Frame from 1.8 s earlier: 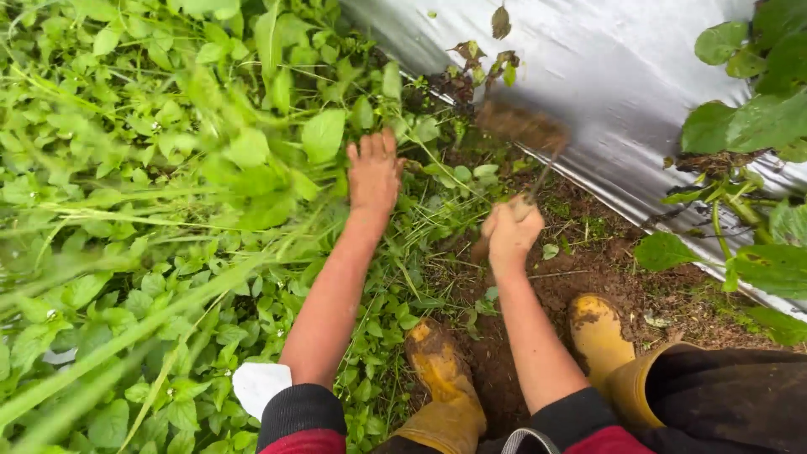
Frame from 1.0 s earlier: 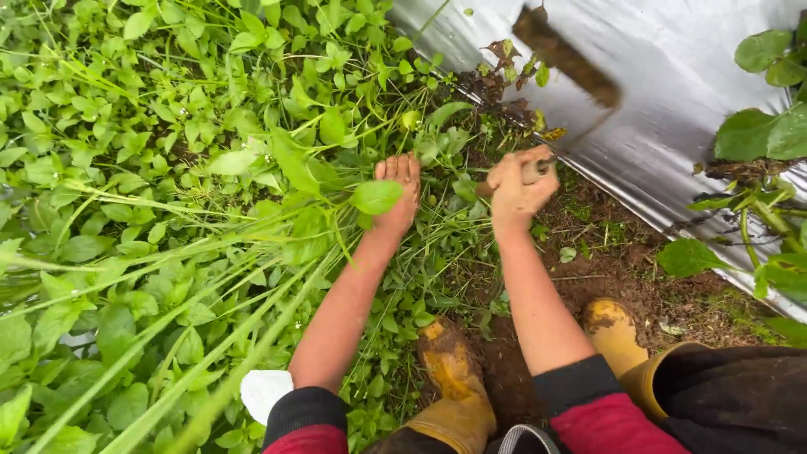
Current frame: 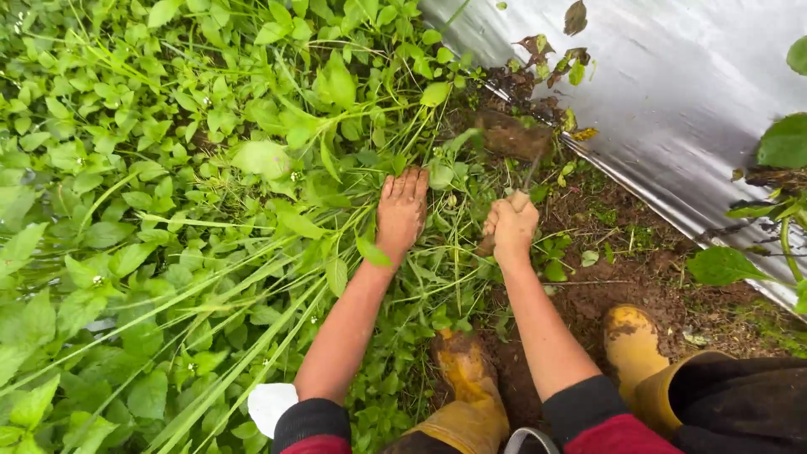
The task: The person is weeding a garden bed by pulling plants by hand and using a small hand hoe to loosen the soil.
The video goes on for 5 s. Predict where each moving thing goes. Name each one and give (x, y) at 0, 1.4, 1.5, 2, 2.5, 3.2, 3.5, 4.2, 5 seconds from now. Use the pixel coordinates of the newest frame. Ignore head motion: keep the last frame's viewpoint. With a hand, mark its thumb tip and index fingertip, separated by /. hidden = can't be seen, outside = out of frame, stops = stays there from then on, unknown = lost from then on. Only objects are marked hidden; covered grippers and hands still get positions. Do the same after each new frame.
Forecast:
small hand hoe with wooden handle: (531, 170) (580, 175) (615, 152) (579, 167) (577, 181) (615, 181) (597, 181) (607, 192) (617, 182)
bunch of long grass and leafy weeds: (315, 246) (329, 243) (329, 240) (328, 239) (330, 246) (336, 235) (336, 233) (340, 229) (343, 230)
left hand: (421, 199)/(426, 175) (463, 206)/(423, 164) (460, 220)/(425, 169) (450, 222)/(427, 172) (447, 221)/(426, 169) (435, 214)/(427, 173) (431, 209)/(427, 178) (433, 201)/(431, 177) (434, 198)/(433, 177)
right hand: (498, 207)/(505, 212) (531, 208)/(532, 224) (551, 183)/(544, 203) (532, 209)/(530, 218) (534, 216)/(534, 224) (566, 211)/(560, 226) (566, 218)/(566, 230) (578, 225)/(578, 233) (579, 214)/(579, 227)

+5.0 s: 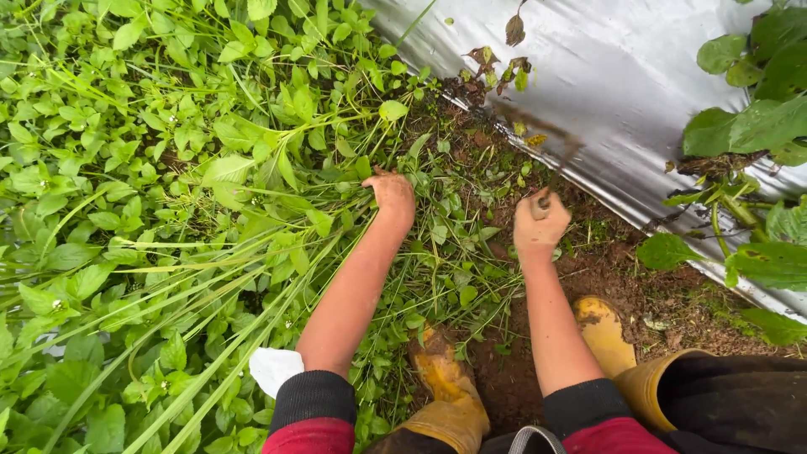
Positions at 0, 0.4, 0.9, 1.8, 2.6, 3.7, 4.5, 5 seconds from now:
small hand hoe with wooden handle: (559, 169) (586, 155) (541, 117) (485, 146) (534, 175) (646, 181) (591, 196) (579, 193)
left hand: (395, 196)/(394, 176) (396, 194)/(394, 176) (397, 190)/(393, 175) (401, 189)/(394, 174) (456, 197)/(459, 174) (506, 164)/(496, 176) (499, 183)/(496, 194) (486, 209)/(481, 219)
right hand: (528, 202)/(528, 213) (537, 184)/(531, 199) (498, 160)/(496, 171) (471, 191)/(475, 199) (498, 221)/(507, 233) (578, 202)/(582, 207) (550, 228)/(548, 234) (541, 224)/(539, 233)

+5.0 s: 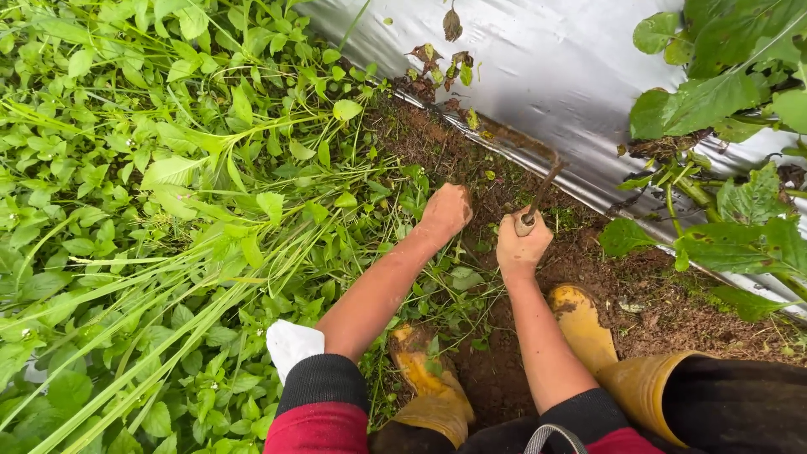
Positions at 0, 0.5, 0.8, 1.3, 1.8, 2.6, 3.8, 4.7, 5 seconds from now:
small hand hoe with wooden handle: (545, 187) (524, 193) (547, 190) (536, 198) (527, 194) (524, 188) (468, 187) (450, 161) (422, 200)
left hand: (460, 207)/(456, 218) (450, 220)/(447, 226) (451, 219)/(447, 225) (449, 222)/(444, 228) (447, 223)/(441, 230) (441, 223)/(437, 229) (414, 199)/(422, 188) (372, 218)/(358, 195) (381, 219)/(364, 205)
right hand: (510, 220)/(509, 229) (515, 230)/(513, 240) (517, 223)/(517, 234) (523, 230)/(524, 241) (517, 231)/(520, 243) (514, 229)/(514, 239) (437, 218)/(437, 224) (421, 201)/(422, 204) (402, 235)/(402, 241)

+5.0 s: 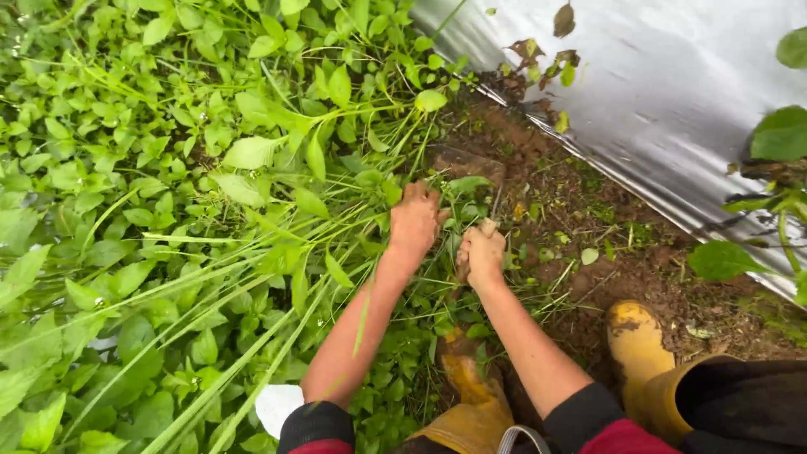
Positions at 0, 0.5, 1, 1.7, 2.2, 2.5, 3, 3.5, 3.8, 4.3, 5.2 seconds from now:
small hand hoe with wooden handle: (496, 202) (505, 222) (550, 221) (559, 224) (543, 222) (588, 232) (562, 221) (527, 221) (526, 218) (498, 214) (475, 210)
bunch of long grass and leafy weeds: (338, 233) (333, 235) (333, 237) (336, 233) (341, 234) (341, 234) (340, 240) (332, 232) (332, 233) (336, 241) (344, 266)
left hand: (450, 217)/(432, 201) (434, 221)/(423, 219) (425, 223)/(421, 221) (423, 224)/(422, 222) (438, 223)/(429, 216) (434, 227)/(434, 214) (428, 223)/(435, 213) (433, 218)/(437, 188) (437, 205)/(430, 172) (432, 213)/(421, 186) (425, 227)/(414, 230)
right hand: (470, 237)/(471, 242) (473, 251)/(480, 260) (508, 236)/(509, 242) (514, 241)/(520, 248) (504, 244)/(506, 252) (536, 249)/(537, 256) (515, 240)/(519, 246) (491, 243)/(491, 249) (491, 240)/(492, 245) (463, 235)/(461, 243) (448, 232)/(452, 234)

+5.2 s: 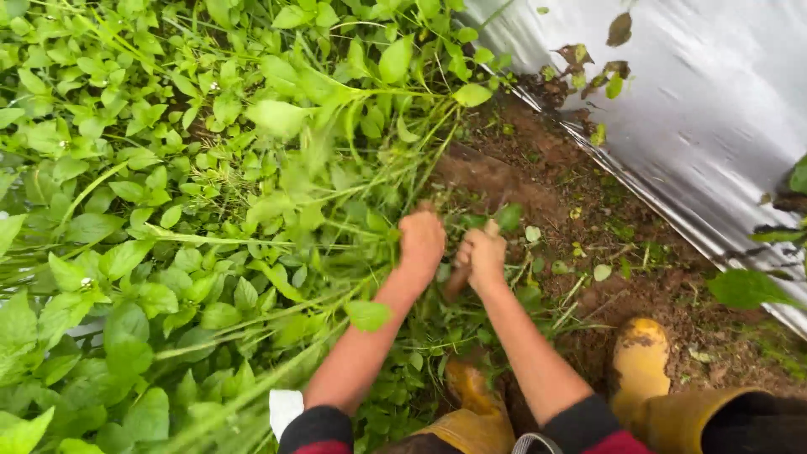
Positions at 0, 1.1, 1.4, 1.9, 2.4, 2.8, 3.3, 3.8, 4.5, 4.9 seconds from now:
small hand hoe with wooden handle: (498, 212) (478, 199) (573, 160) (559, 183) (501, 238) (500, 262) (514, 287) (559, 276) (499, 277) (477, 276)
bunch of long grass and leafy weeds: (353, 259) (338, 267) (333, 285) (337, 299) (339, 293) (339, 293) (339, 293) (339, 293) (339, 293) (340, 315)
left hand: (437, 224)/(425, 226) (426, 237)/(414, 229) (420, 252)/(412, 245) (419, 275)/(409, 273) (460, 228)/(442, 188) (422, 244)/(416, 246) (433, 253)/(427, 230) (469, 274)/(484, 259) (457, 259)/(455, 241) (427, 265)/(418, 254)
right hand: (468, 232)/(471, 235) (454, 227)/(456, 230) (511, 178)/(513, 185) (507, 209)/(514, 215) (468, 266)/(470, 272) (476, 275)/(475, 283) (488, 296)/(489, 307) (516, 278)/(519, 289) (473, 287)/(471, 294) (467, 282)/(462, 290)

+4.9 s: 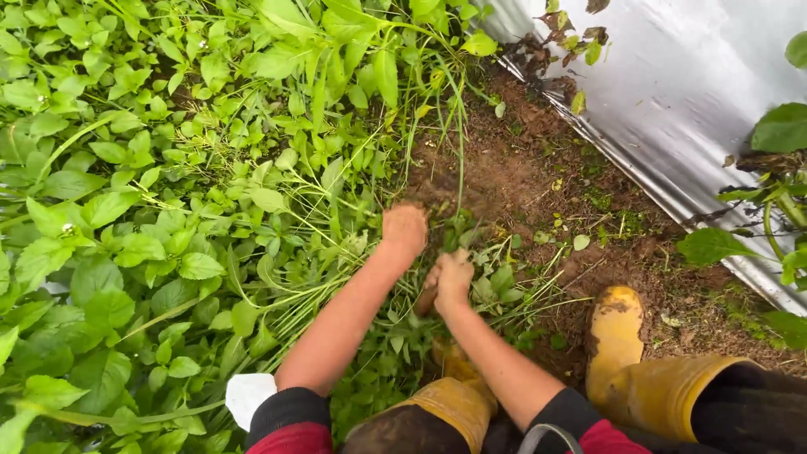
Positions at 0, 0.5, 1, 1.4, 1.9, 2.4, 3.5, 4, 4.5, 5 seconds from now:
small hand hoe with wooden handle: (464, 243) (465, 228) (494, 162) (498, 165) (490, 125) (423, 178) (411, 208) (427, 230) (446, 250) (525, 173)
bunch of long grass and leafy weeds: (328, 280) (336, 290) (331, 295) (337, 293) (353, 291) (295, 268) (309, 320) (308, 336) stops
left hand: (416, 235)/(407, 225) (420, 259)/(415, 247) (419, 260)/(415, 250) (432, 246)/(429, 251) (431, 250)/(427, 253) (349, 197)/(350, 206) (391, 248)/(387, 243) (389, 257)/(392, 236) (411, 256)/(413, 232) (436, 257)/(433, 244)
right hand: (455, 249)/(449, 257) (450, 237)/(443, 246) (468, 177)/(468, 182) (485, 175)/(482, 183) (475, 134)/(473, 142) (416, 206)/(417, 214) (414, 230)/(413, 234) (428, 254)/(435, 258) (440, 278)/(444, 284) (500, 195)/(504, 200)

